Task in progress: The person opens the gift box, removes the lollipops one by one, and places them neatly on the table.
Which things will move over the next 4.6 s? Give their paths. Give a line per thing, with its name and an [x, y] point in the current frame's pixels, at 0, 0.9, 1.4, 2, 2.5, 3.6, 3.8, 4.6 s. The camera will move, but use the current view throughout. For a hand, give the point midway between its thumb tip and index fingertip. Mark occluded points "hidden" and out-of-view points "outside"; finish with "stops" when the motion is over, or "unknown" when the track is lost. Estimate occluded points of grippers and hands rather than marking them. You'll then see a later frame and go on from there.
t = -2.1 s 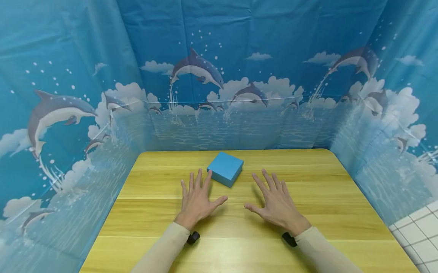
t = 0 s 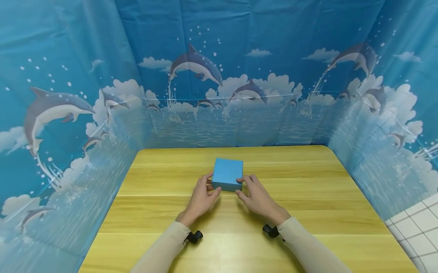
blue box lid: [228, 172] [234, 187] [235, 195] [236, 199] [236, 199] [237, 197] [236, 195] [223, 188]
blue gift box base: [228, 178] [234, 193] [235, 202] stops
left hand: [223, 180] [229, 195] [230, 198] [231, 202] [230, 200] [230, 197] [230, 196] [217, 188]
right hand: [242, 186] [253, 196] [254, 195] [256, 198] [255, 198] [255, 197] [256, 195] [244, 189]

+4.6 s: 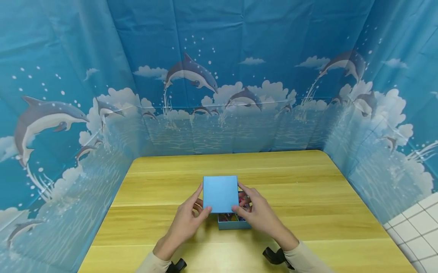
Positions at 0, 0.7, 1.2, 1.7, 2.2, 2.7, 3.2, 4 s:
blue box lid: [220, 194] [208, 188] [197, 185] [191, 190] [184, 194] [184, 199] stops
left hand: [214, 195] [202, 189] [193, 189] [188, 189] [183, 201] [181, 205] [196, 202] [227, 204]
right hand: [241, 195] [229, 193] [218, 192] [211, 194] [201, 202] [199, 203] [205, 199] [228, 205]

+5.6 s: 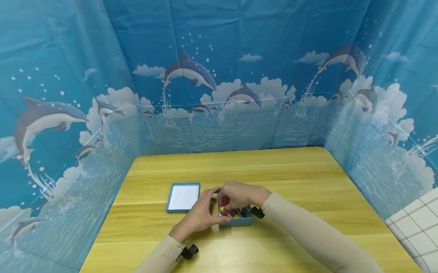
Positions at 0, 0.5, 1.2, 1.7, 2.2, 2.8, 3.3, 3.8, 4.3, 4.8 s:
yellow and red lollipop: [222, 209] [222, 200] [230, 183] [243, 181] [253, 182] [254, 189] [254, 190] [254, 190] hidden hidden
right hand: [229, 211] [228, 200] [235, 184] [248, 183] [258, 183] [259, 189] [259, 190] [259, 188] [253, 186] [243, 192]

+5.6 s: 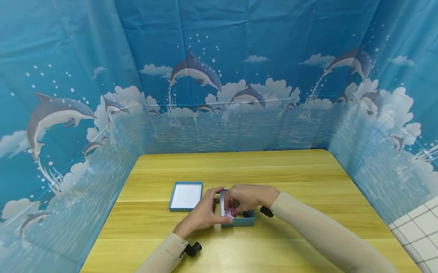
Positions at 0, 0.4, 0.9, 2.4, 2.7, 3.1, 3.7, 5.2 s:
pink lollipop: [234, 213] [233, 213] [234, 214] [231, 204] [233, 200] [237, 198] [246, 193] [259, 194]
right hand: [236, 213] [237, 214] [239, 215] [236, 205] [239, 202] [243, 198] [251, 194] [264, 195]

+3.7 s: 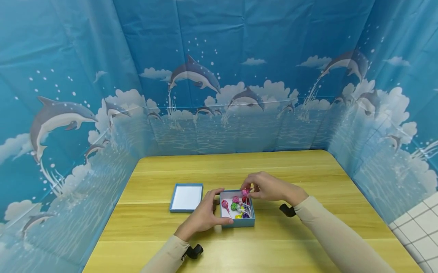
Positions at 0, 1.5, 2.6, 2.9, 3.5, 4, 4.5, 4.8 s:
pink lollipop: [246, 193] [259, 195] [258, 198] [257, 197] [257, 198] [257, 198] hidden hidden
right hand: [250, 194] [264, 196] [264, 199] [264, 198] [265, 198] [262, 194] [253, 194] [244, 196]

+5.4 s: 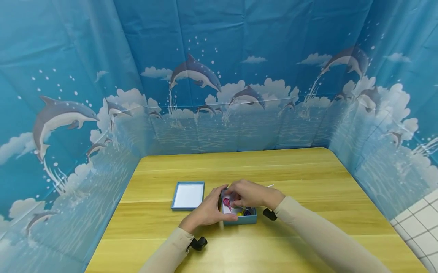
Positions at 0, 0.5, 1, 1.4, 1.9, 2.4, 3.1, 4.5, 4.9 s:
dark pink lollipop: [227, 202] [227, 202] [226, 203] [226, 203] [226, 204] [228, 205] [230, 203] [237, 191] [245, 188]
right hand: [234, 200] [233, 203] [232, 203] [232, 204] [232, 205] [233, 206] [234, 203] [243, 194] [248, 190]

